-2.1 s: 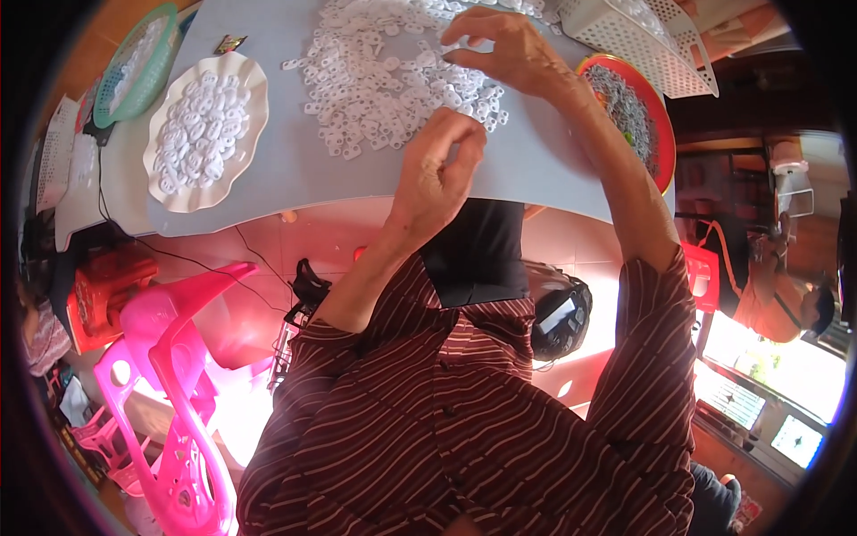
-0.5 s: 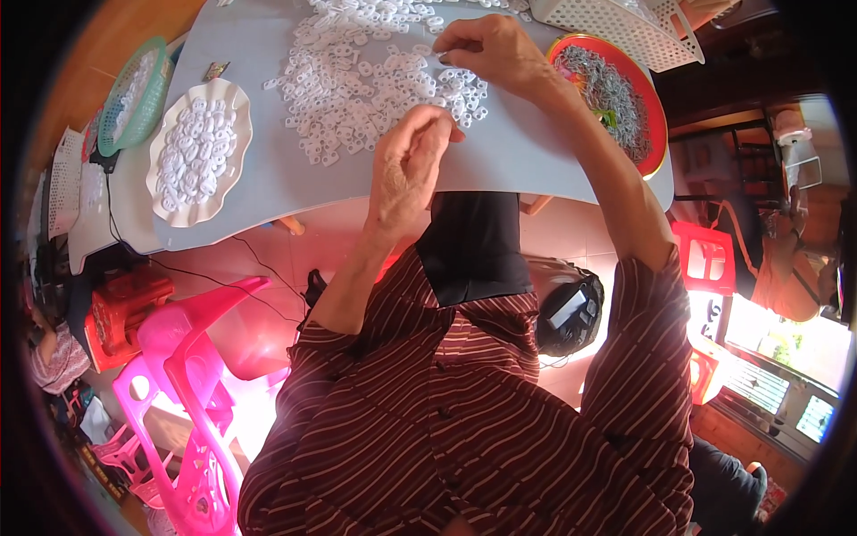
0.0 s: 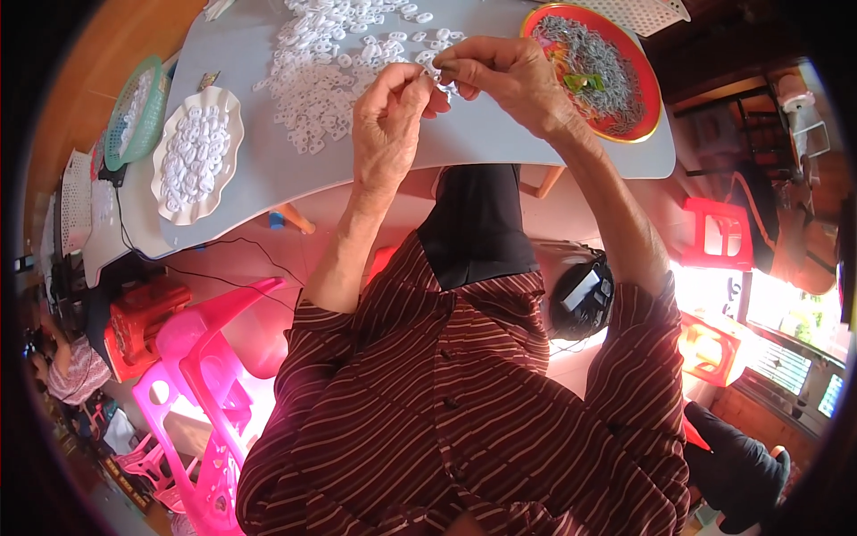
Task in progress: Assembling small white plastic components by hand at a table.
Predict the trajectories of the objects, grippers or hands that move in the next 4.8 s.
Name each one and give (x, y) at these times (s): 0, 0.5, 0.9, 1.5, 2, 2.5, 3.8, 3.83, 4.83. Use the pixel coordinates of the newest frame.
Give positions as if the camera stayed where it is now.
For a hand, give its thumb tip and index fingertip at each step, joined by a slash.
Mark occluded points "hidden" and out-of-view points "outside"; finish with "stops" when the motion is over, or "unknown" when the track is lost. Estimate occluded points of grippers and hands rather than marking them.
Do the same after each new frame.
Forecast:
small white plastic insert: (441, 78) (444, 108) (451, 113) (449, 115) (447, 113) (450, 110) stops
left hand: (428, 76)/(434, 81) (439, 111)/(443, 109) (445, 116)/(445, 111) (443, 120)/(445, 114) (440, 118)/(442, 113) (444, 110)/(447, 116) (447, 110)/(445, 110) (448, 110)/(446, 110) (451, 119)/(452, 117)
right hand: (451, 72)/(439, 66) (559, 43)/(565, 37) (548, 44)/(541, 39) (555, 46)/(550, 41) (557, 41)/(556, 33) (470, 92)/(463, 87) (465, 100)/(462, 87) (466, 101)/(464, 86) (460, 102)/(457, 111)

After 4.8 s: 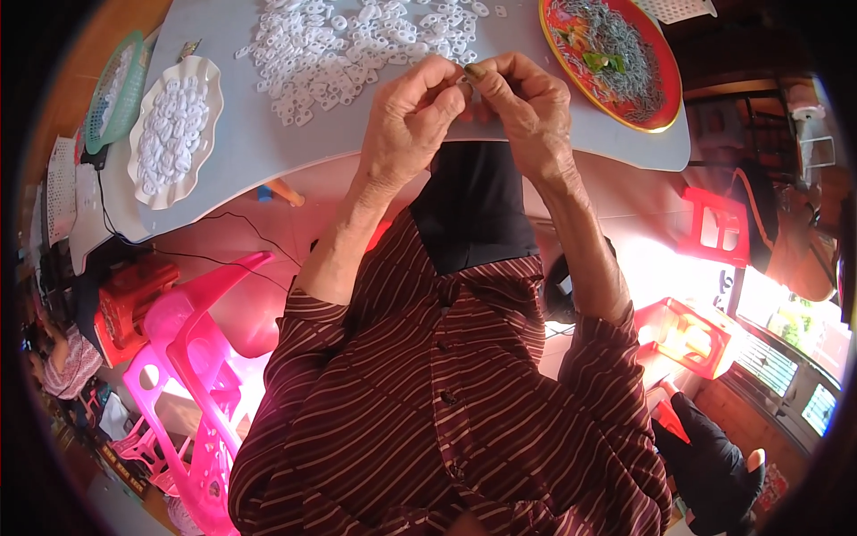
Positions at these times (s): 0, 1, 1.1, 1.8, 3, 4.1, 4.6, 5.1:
small white plastic insert: (465, 78) (481, 64) (479, 64) (475, 70) hidden hidden hidden hidden
white oval plastic shell: hidden hidden hidden (465, 51) (476, 62) (476, 71) hidden hidden
left hand: (463, 89)/(464, 87) outside outside (454, 43)/(465, 40) (465, 52)/(459, 61) (469, 61)/(464, 82) (452, 66)/(456, 91) (459, 68)/(458, 98)
right hand: (474, 71)/(470, 80) (492, 65)/(478, 68) (491, 65)/(477, 68) (489, 70)/(480, 62) (477, 77)/(477, 49) (474, 77)/(477, 73) outside (490, 11)/outside

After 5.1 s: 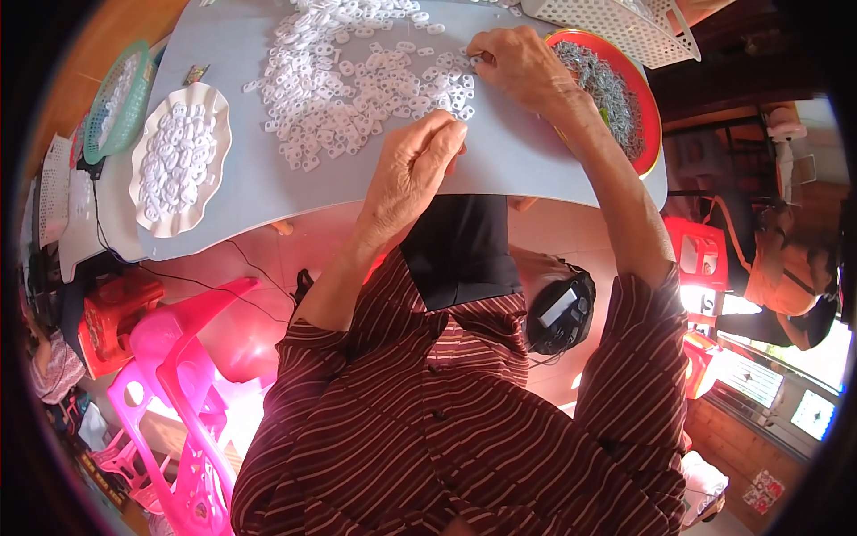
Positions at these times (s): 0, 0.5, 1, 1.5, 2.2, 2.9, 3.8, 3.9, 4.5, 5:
small white plastic insert: hidden hidden hidden (460, 93) (453, 122) (461, 131) (464, 134) (466, 135) hidden hidden
left hand: (456, 125)/(453, 152) (455, 120)/(453, 136) (453, 126)/(452, 140) (457, 107)/(459, 113) (452, 125)/(454, 124) (457, 134)/(458, 128) (457, 136)/(460, 135) (459, 137)/(461, 134) (439, 134)/(435, 132) (445, 127)/(443, 134)
right hand: (485, 62)/(475, 47) (481, 76)/(476, 65) (464, 44)/(457, 37) (468, 87)/(462, 93) (525, 81)/(525, 75) (582, 73)/(584, 71) (567, 61)/(562, 56) (564, 61)/(559, 56) (544, 53)/(547, 50) (477, 133)/(469, 123)

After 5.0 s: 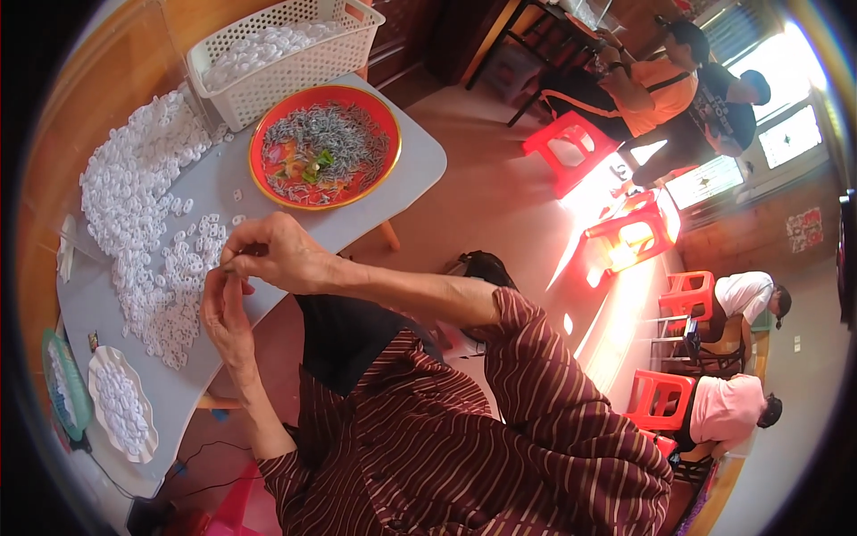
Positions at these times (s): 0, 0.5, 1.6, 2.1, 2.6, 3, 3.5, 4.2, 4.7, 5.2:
left hand: (229, 277)/(236, 280) (244, 270)/(246, 268) (249, 272)/(249, 275) (253, 270)/(251, 274) (253, 274)/(253, 275) (250, 275)/(252, 275) (248, 272)/(250, 271) (242, 273)/(243, 269) (233, 228)/(232, 208) (225, 239)/(233, 229)
right hand: (238, 269)/(231, 267) (254, 250)/(246, 236) (257, 255)/(251, 249) (254, 254)/(257, 256) (254, 256)/(256, 259) (255, 254)/(253, 257) (251, 251)/(256, 258) (251, 261)/(253, 261) (257, 254)/(258, 255) (257, 252)/(252, 246)

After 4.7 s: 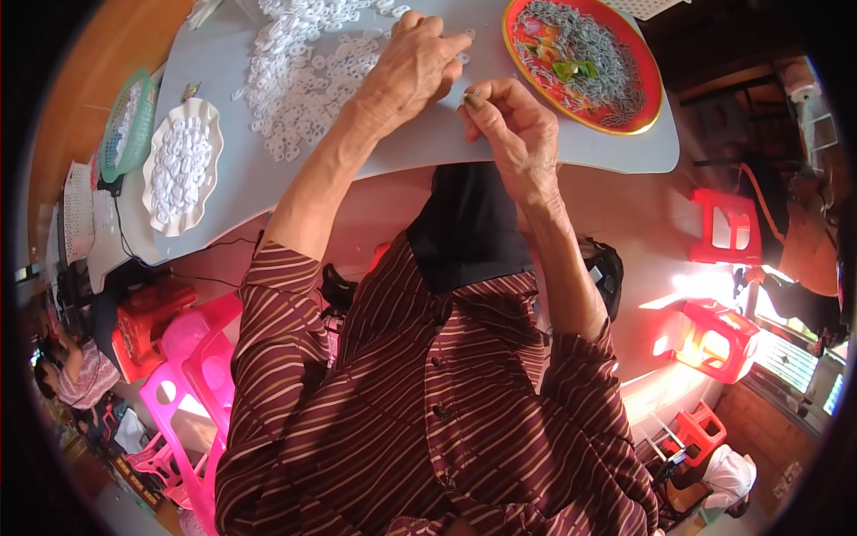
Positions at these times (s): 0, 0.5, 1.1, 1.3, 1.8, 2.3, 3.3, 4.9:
white oval plastic shell: (462, 58) (467, 65) (465, 69) (469, 67) (481, 81) (488, 87) hidden (458, 83)
left hand: (449, 61)/(462, 43) (448, 63)/(460, 60) (448, 79)/(455, 79) (460, 77)/(463, 72) (465, 80)/(466, 63) (474, 83)/(461, 87) (470, 86)/(468, 78) (445, 79)/(445, 70)
right hand: (474, 101)/(470, 103) (476, 100)/(472, 90) (470, 87)/(465, 81) (471, 89)/(466, 82) (468, 92)/(464, 88) (461, 93)/(462, 93) (466, 91)/(468, 87) (481, 83)/(466, 73)

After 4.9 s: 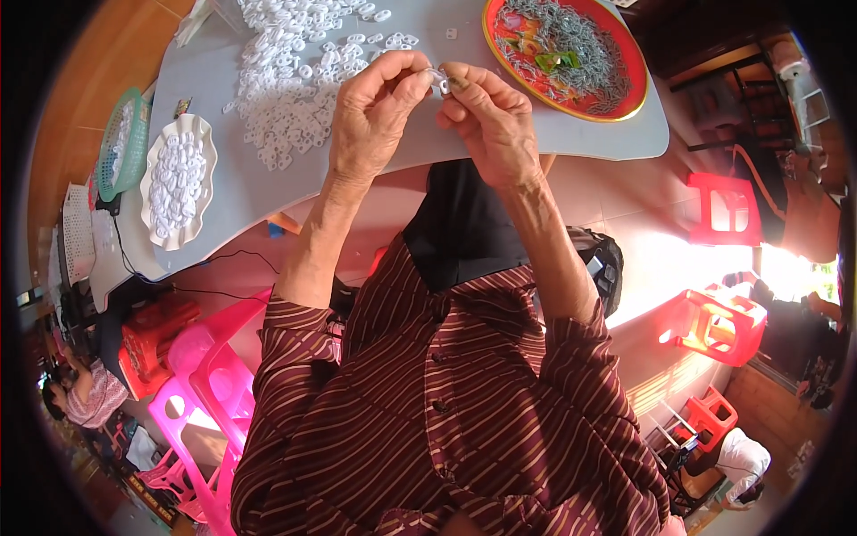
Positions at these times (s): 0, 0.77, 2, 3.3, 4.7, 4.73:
white oval plastic shell: (439, 82) (427, 78) (434, 74) (421, 103) (416, 96) (417, 97)
left hand: (427, 79)/(427, 70) (423, 63)/(425, 62) (422, 72)/(424, 81) (409, 90)/(412, 98) (407, 101)/(406, 116) (409, 101)/(407, 116)
right hand: (462, 80)/(447, 72) (446, 88)/(446, 71) (440, 90)/(442, 67) (412, 117)/(423, 97) (427, 100)/(427, 98) (430, 100)/(429, 98)

